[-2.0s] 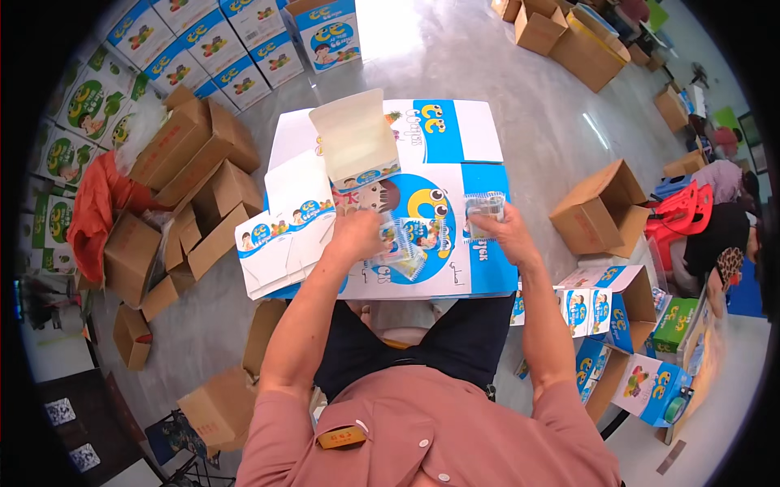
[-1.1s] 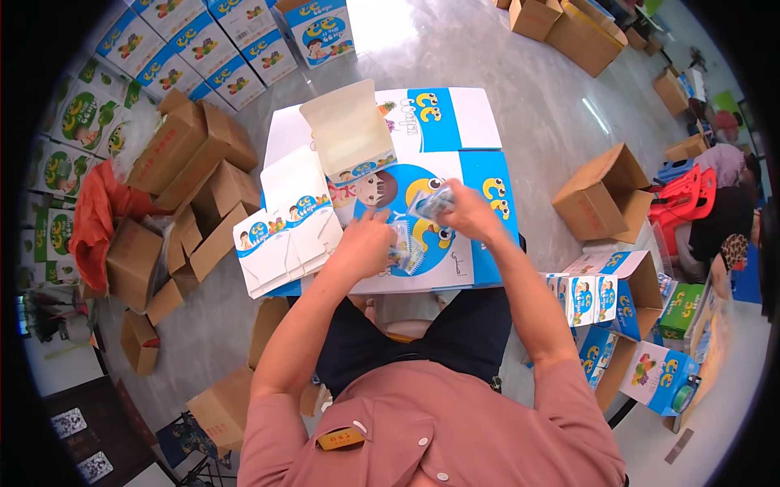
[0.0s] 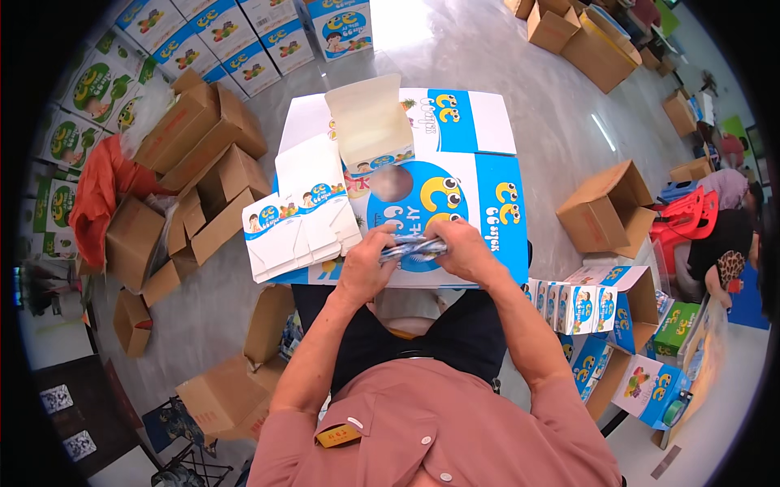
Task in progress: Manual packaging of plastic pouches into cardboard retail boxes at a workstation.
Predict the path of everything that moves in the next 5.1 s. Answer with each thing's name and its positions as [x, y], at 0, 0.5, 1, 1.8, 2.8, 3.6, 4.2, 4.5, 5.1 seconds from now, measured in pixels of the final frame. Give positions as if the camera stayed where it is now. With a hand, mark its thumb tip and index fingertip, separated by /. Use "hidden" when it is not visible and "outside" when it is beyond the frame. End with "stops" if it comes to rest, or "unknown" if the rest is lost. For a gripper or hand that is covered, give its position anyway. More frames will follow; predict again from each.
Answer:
stack of blue-edged plastic pouches: [417, 247] [449, 229] [433, 235] [478, 225] [547, 188] [521, 185] [493, 215] [481, 216] [464, 220]
large bunch of loose plastic pouches: hidden hidden hidden hidden hidden [339, 374] [321, 367] [288, 372] [249, 381]
brown carton of pouches: [273, 324] [273, 324] [273, 324] [273, 324] [273, 324] [310, 340] [284, 343] stops
left hand: [395, 262]/[392, 248] [427, 220]/[410, 204] [452, 266]/[431, 213] [302, 332]/[293, 332] [327, 386]/[327, 358] [348, 388]/[343, 373] [326, 380]/[312, 370] [296, 385]/[287, 377] [248, 397]/[243, 383]
right hand: [433, 258]/[431, 238] [451, 241]/[450, 216] [422, 266]/[442, 195] [465, 236]/[475, 213] [529, 204]/[532, 202] [514, 202]/[509, 206] [489, 214]/[490, 200] [475, 215]/[475, 203] [454, 223]/[454, 210]

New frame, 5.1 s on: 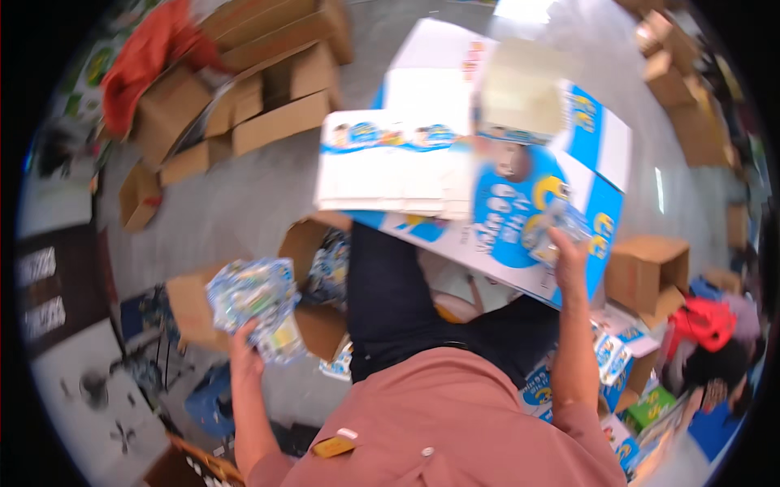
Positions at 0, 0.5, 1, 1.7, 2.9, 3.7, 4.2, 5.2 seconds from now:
stack of blue-edged plastic pouches: [559, 231] [597, 257] [589, 259] [566, 286] [457, 306] [452, 305] stops
large bunch of loose plastic pouches: [257, 304] [469, 231] [528, 189] stops
left hand: [253, 323]/[250, 304] [460, 265]/[459, 215] [540, 193]/[502, 139] [553, 308]/[568, 245] [434, 299]/[473, 284] [416, 284]/[460, 281] [411, 285]/[455, 282] [412, 291]/[458, 288]
right hand: [551, 231]/[553, 215] [595, 255]/[596, 235] [588, 252]/[588, 236] [551, 288]/[576, 264] [482, 319]/[480, 298] [481, 319]/[489, 293] [479, 323]/[489, 296] [477, 327]/[487, 300]

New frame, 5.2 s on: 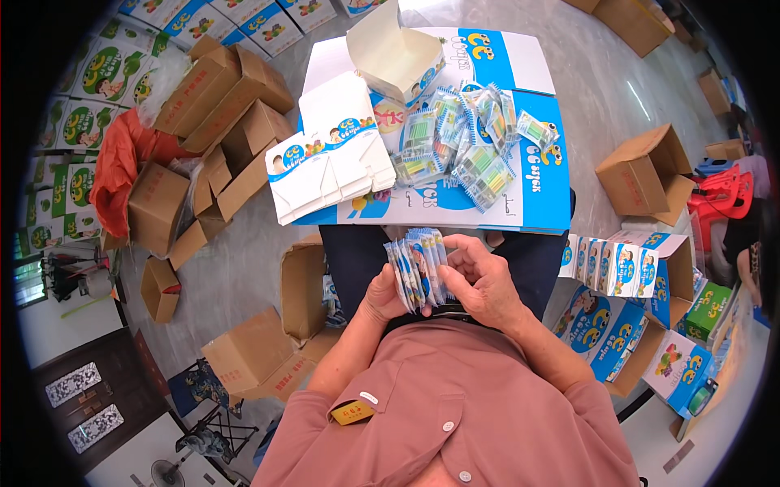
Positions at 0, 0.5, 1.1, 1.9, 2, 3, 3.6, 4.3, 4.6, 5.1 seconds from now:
stack of blue-edged plastic pouches: [419, 269] [421, 267] [424, 257] [445, 237] [448, 234] [455, 224] [439, 220] [440, 244] [442, 247] [451, 249]
single clear plastic pouch: [536, 129] [536, 129] [536, 129] [485, 207] [468, 213] hidden hidden hidden hidden hidden
left hand: [378, 265]/[427, 250] [383, 263]/[427, 252] [403, 255]/[436, 239] [429, 233]/[456, 218] [431, 235]/[455, 219] [448, 228]/[463, 209] [422, 221]/[444, 205] [437, 248]/[444, 227] [444, 253]/[450, 225] [456, 265]/[456, 229]
right hand: [445, 273]/[443, 245] [448, 270]/[445, 244] [490, 227]/[492, 200] [498, 220]/[493, 220] [485, 226]/[481, 219] [502, 189]/[497, 188] [499, 133]/[502, 115] [493, 219]/[501, 203] [500, 205]/[517, 182] [496, 217]/[488, 198]

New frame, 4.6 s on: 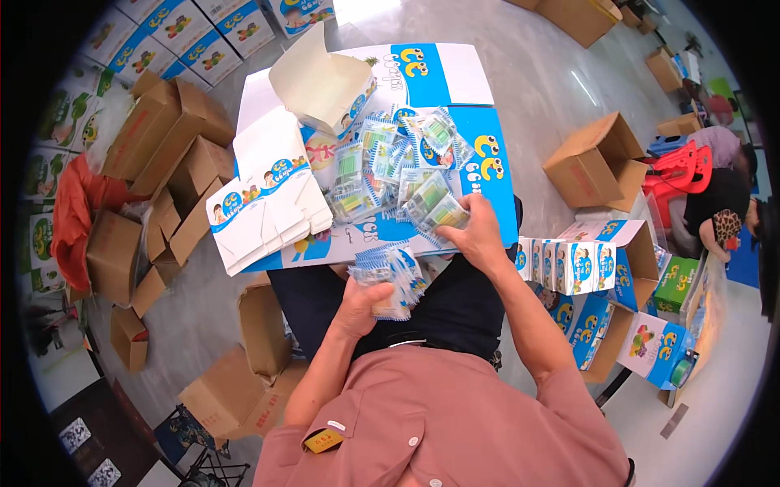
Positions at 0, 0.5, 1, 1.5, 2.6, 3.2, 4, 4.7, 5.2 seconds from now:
stack of blue-edged plastic pouches: [388, 279] [397, 279] [389, 278] [396, 264] [472, 211] [476, 219] [329, 77] [337, 102] [331, 104]
left hand: [390, 287]/[394, 255] [404, 296]/[400, 257] [389, 291]/[392, 257] [417, 285]/[402, 248] [481, 237]/[459, 182] [479, 240]/[468, 182] [360, 80]/[349, 76] [362, 107]/[323, 111] [357, 113]/[355, 103]
right hand: [443, 225]/[459, 198] [438, 241]/[428, 223] [447, 218]/[433, 200] [420, 248]/[408, 247] [502, 187]/[485, 190] [503, 182]/[466, 165] [363, 83]/[367, 74] [361, 111]/[364, 97] [364, 111]/[370, 94]

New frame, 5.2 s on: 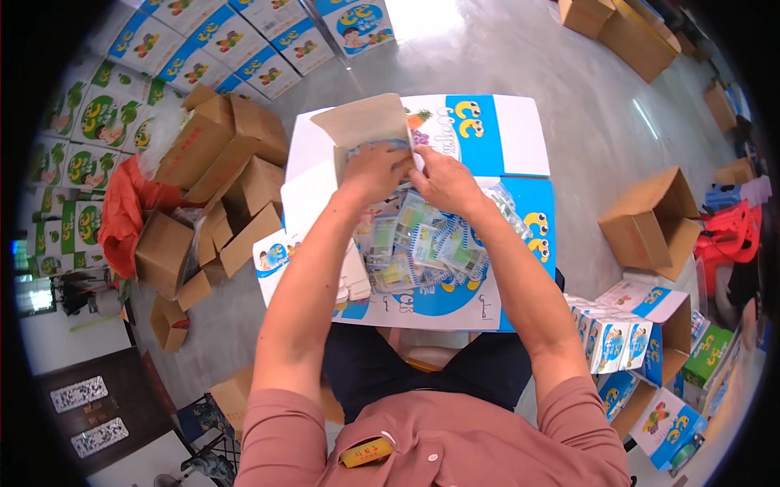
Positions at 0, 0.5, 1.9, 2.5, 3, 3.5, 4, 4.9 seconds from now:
stack of pouches with blue logo: hidden hidden [465, 278] [453, 311] [445, 303] [442, 302] [437, 307] [442, 299]
left hand: [404, 170]/[403, 156] [412, 204]/[403, 187] [469, 279]/[473, 265] [449, 304]/[456, 292] [437, 297]/[449, 288] [438, 303]/[448, 285] [436, 308]/[441, 289] [448, 309]/[449, 287]
right hand: [410, 173]/[419, 150] [536, 226]/[537, 186] [490, 287]/[475, 277] [472, 301]/[460, 300] [496, 212]/[506, 205] [471, 302]/[468, 295] [466, 286]/[474, 276] [477, 291]/[470, 279]

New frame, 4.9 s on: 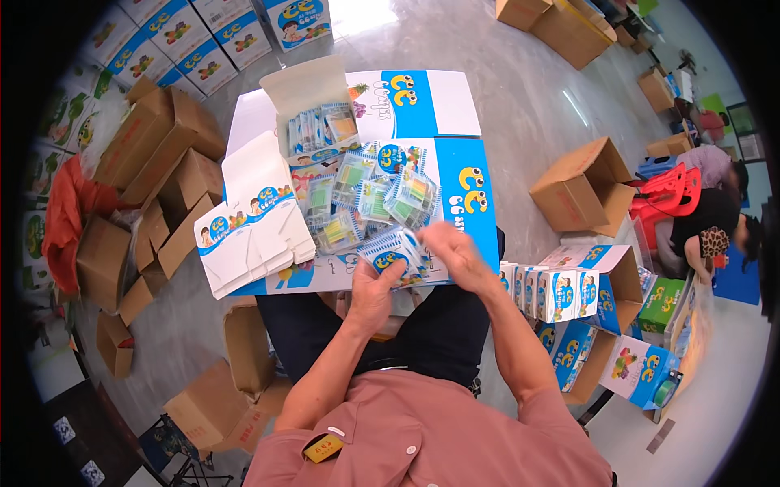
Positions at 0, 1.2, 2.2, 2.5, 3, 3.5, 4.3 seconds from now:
stack of pouches with blue logo: [392, 256] [390, 271] [369, 264] [368, 254] [378, 254] [390, 259] [383, 274]
left hand: [400, 264]/[398, 244] [399, 278]/[399, 255] [380, 270]/[372, 251] [385, 263]/[371, 237] [396, 258]/[378, 233] [401, 269]/[394, 243] [394, 278]/[390, 254]
right hand: [427, 245]/[418, 235] [431, 234]/[425, 223] [399, 210]/[414, 207] [395, 215]/[411, 212] [408, 168]/[407, 147] [415, 219]/[404, 216] [440, 223]/[432, 210]

